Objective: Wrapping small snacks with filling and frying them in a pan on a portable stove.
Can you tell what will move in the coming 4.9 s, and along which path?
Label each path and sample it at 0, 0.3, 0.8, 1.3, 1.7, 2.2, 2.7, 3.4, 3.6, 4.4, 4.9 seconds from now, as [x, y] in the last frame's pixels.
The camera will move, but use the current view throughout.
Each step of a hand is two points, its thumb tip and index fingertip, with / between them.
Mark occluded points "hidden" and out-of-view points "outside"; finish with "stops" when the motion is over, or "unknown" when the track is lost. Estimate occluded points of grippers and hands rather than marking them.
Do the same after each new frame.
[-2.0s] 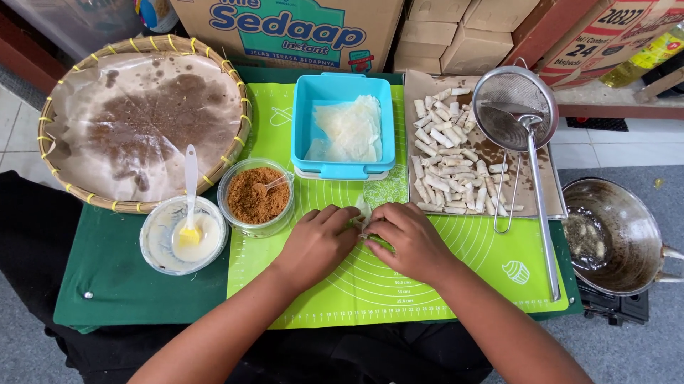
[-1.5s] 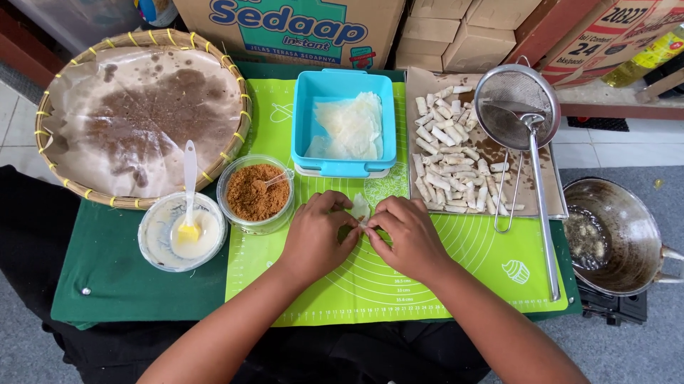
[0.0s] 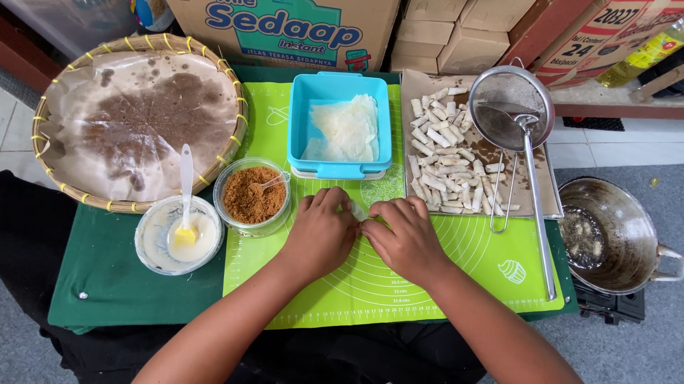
right hand: [366, 229]/[369, 227] [367, 225]/[370, 228] [365, 226]/[369, 227] [365, 230]/[368, 231] [363, 232]/[369, 234] [361, 233]/[366, 232] [361, 234]/[366, 231] [363, 227]/[365, 226] [361, 227]/[365, 226] [361, 223]/[360, 219] [382, 217]/[371, 204]

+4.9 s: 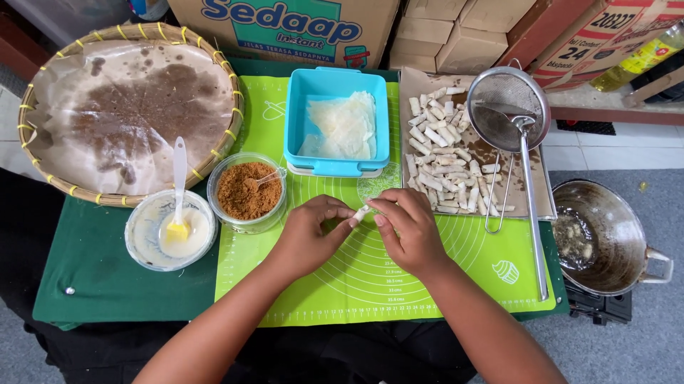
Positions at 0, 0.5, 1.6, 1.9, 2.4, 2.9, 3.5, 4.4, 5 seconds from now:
small rolled pastry wrapper: [360, 214] [373, 216] [460, 166] [471, 163] hidden hidden hidden hidden hidden
thin triangular pastry wrapper: hidden hidden hidden hidden hidden [337, 122] [362, 139] [335, 251] [335, 251]
left hand: [355, 222]/[356, 218] [364, 225]/[374, 222] [416, 199]/[408, 168] [414, 199]/[412, 166] [342, 165]/[344, 146] [333, 174]/[324, 155] [347, 167]/[334, 131] [314, 227]/[313, 197] [274, 222]/[221, 160]
right hand: [379, 215]/[368, 202] [380, 218]/[372, 211] [467, 173]/[465, 156] [483, 164]/[476, 143] [366, 148]/[362, 140] [358, 139]/[359, 137] [382, 146]/[375, 141] [358, 208]/[354, 203] [284, 177]/[286, 174]

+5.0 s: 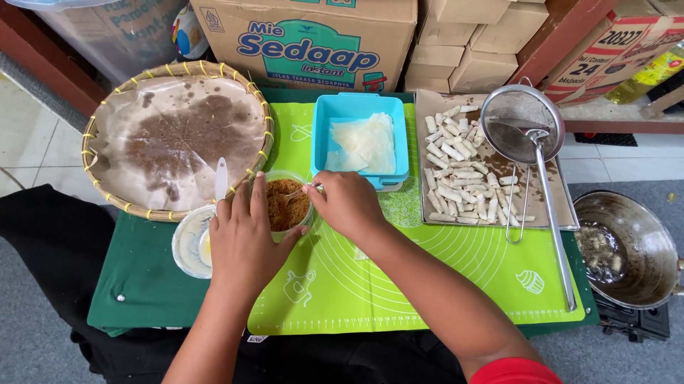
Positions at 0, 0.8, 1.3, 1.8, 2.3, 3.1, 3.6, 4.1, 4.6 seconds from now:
thin triangular pastry wrapper: [360, 255] [360, 255] [360, 255] [360, 255] [360, 255] [360, 255] [388, 225] stops
small clear plastic spoon: [297, 193] [292, 193] [289, 203] [299, 200] [355, 205] [395, 215] [393, 220] stops
left hand: [303, 231]/[257, 174] [304, 230]/[254, 178] [307, 230]/[254, 179] [306, 229]/[256, 179] [326, 228]/[299, 192] [356, 233]/[353, 228] [369, 243]/[359, 222] stops
right hand: [312, 189]/[314, 186] [308, 185]/[306, 195] [307, 199]/[310, 208] [322, 195]/[319, 205] [387, 203]/[379, 207] [421, 213]/[417, 216] stops

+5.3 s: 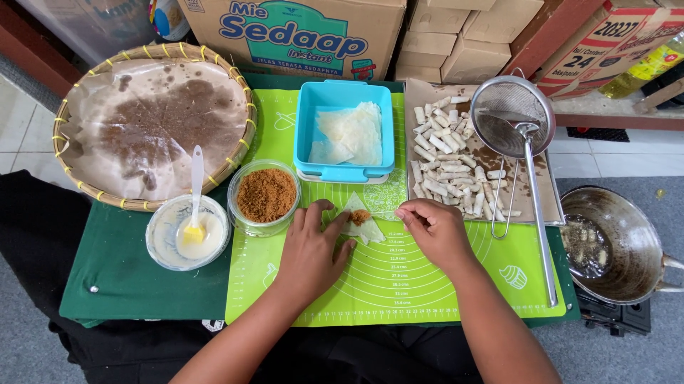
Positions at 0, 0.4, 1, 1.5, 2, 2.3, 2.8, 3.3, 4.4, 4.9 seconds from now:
thin triangular pastry wrapper: [361, 222] [363, 222] [364, 222] [363, 223] [339, 236] stops
small clear plastic spoon: [376, 214] [379, 210] [377, 210] [376, 212] [382, 204] [377, 191] [283, 183] [278, 185] stops
plastic tub of white paste: [188, 233] [188, 233] [188, 233] [188, 233] [188, 233] [188, 233] [198, 229] [196, 220] [314, 216] [315, 217]
pastry brush with yellow bristles: [196, 197] [196, 197] [196, 197] [196, 197] [196, 197] [196, 197] [196, 197] [189, 186] [373, 164] [385, 180]
left hand: [350, 241]/[344, 216] [350, 240]/[343, 215] [351, 241]/[342, 214] [350, 242]/[342, 215] [348, 247]/[340, 218] [269, 231]/[254, 196] [224, 268]/[142, 203] [212, 252]/[133, 192] [322, 254]/[292, 173] [325, 253]/[296, 175]
right hand: [403, 211]/[398, 216] [406, 211]/[401, 216] [404, 211]/[399, 218] [404, 211]/[399, 218] [412, 207]/[406, 212] [408, 188]/[403, 197] [299, 173]/[315, 190] [284, 172]/[286, 162] [388, 141]/[377, 141] [417, 158]/[393, 164]

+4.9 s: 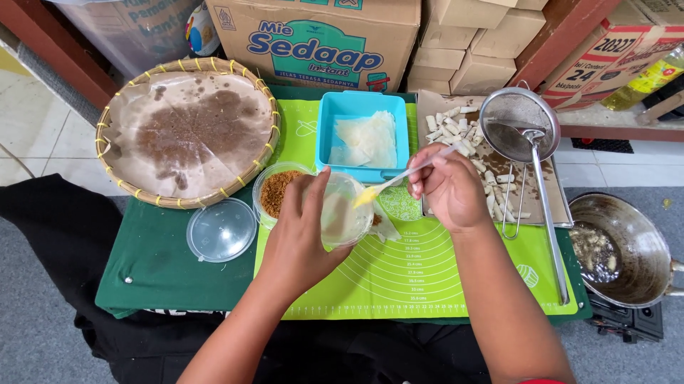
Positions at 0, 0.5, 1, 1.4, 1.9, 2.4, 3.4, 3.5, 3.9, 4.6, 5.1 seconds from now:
thin triangular pastry wrapper: [383, 224] [383, 224] [383, 224] [383, 224] [383, 224] [380, 220] [378, 223] [378, 222] [377, 222] [376, 222] [360, 210]
plastic tub of white paste: [338, 211] [315, 205] [208, 219] [220, 223] stops
pastry brush with yellow bristles: [404, 175] [420, 167] [419, 170] [418, 176] [427, 186] [420, 190] [409, 196] [409, 196] [411, 194] [425, 181] [320, 173]
left hand: [350, 241]/[327, 167] [332, 240]/[298, 166] [233, 245]/[177, 179] [243, 263]/[195, 184] [361, 252]/[358, 228] [367, 256]/[361, 231] [361, 258]/[360, 233] [362, 258]/[359, 234] [361, 258]/[359, 233] [360, 260]/[358, 226] [258, 238]/[191, 179]
right hand: [434, 154]/[412, 161] [459, 162]/[438, 158] [458, 162]/[437, 158] [453, 168]/[435, 164] [451, 180]/[437, 175] [443, 182]/[429, 180] [430, 185]/[416, 187] [427, 187]/[414, 189] [432, 183]/[417, 186] [459, 169]/[442, 168] [338, 163]/[326, 163]

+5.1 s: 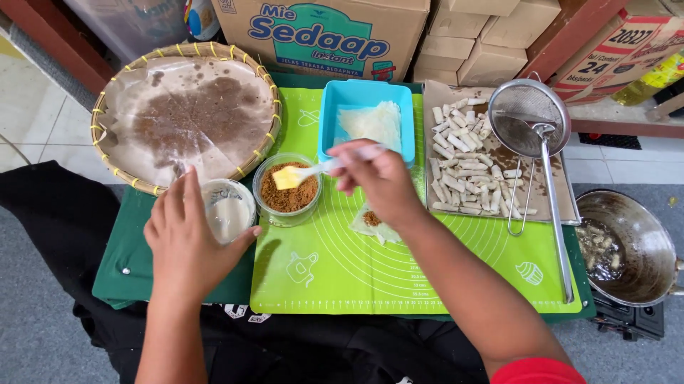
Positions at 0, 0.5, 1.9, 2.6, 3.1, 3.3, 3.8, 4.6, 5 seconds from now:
thin triangular pastry wrapper: [372, 222] [372, 222] [381, 214] [383, 209] stops
pastry brush with yellow bristles: [324, 166] [246, 182] stops
left hand: [260, 233]/[190, 170] [247, 235]/[189, 177] [361, 224]/[353, 227] [361, 219]/[360, 210] [361, 217]/[363, 208] [364, 216]/[366, 205] [361, 216]/[363, 195] [360, 228]/[354, 190] [365, 224]/[360, 191]
right hand: [344, 157]/[331, 156] [273, 168]/[273, 128] [392, 222]/[395, 220] [394, 214]/[390, 207] [386, 211]/[381, 204] [385, 213]/[380, 203] [379, 215]/[375, 206] [373, 218]/[374, 213] [382, 221]/[382, 212]

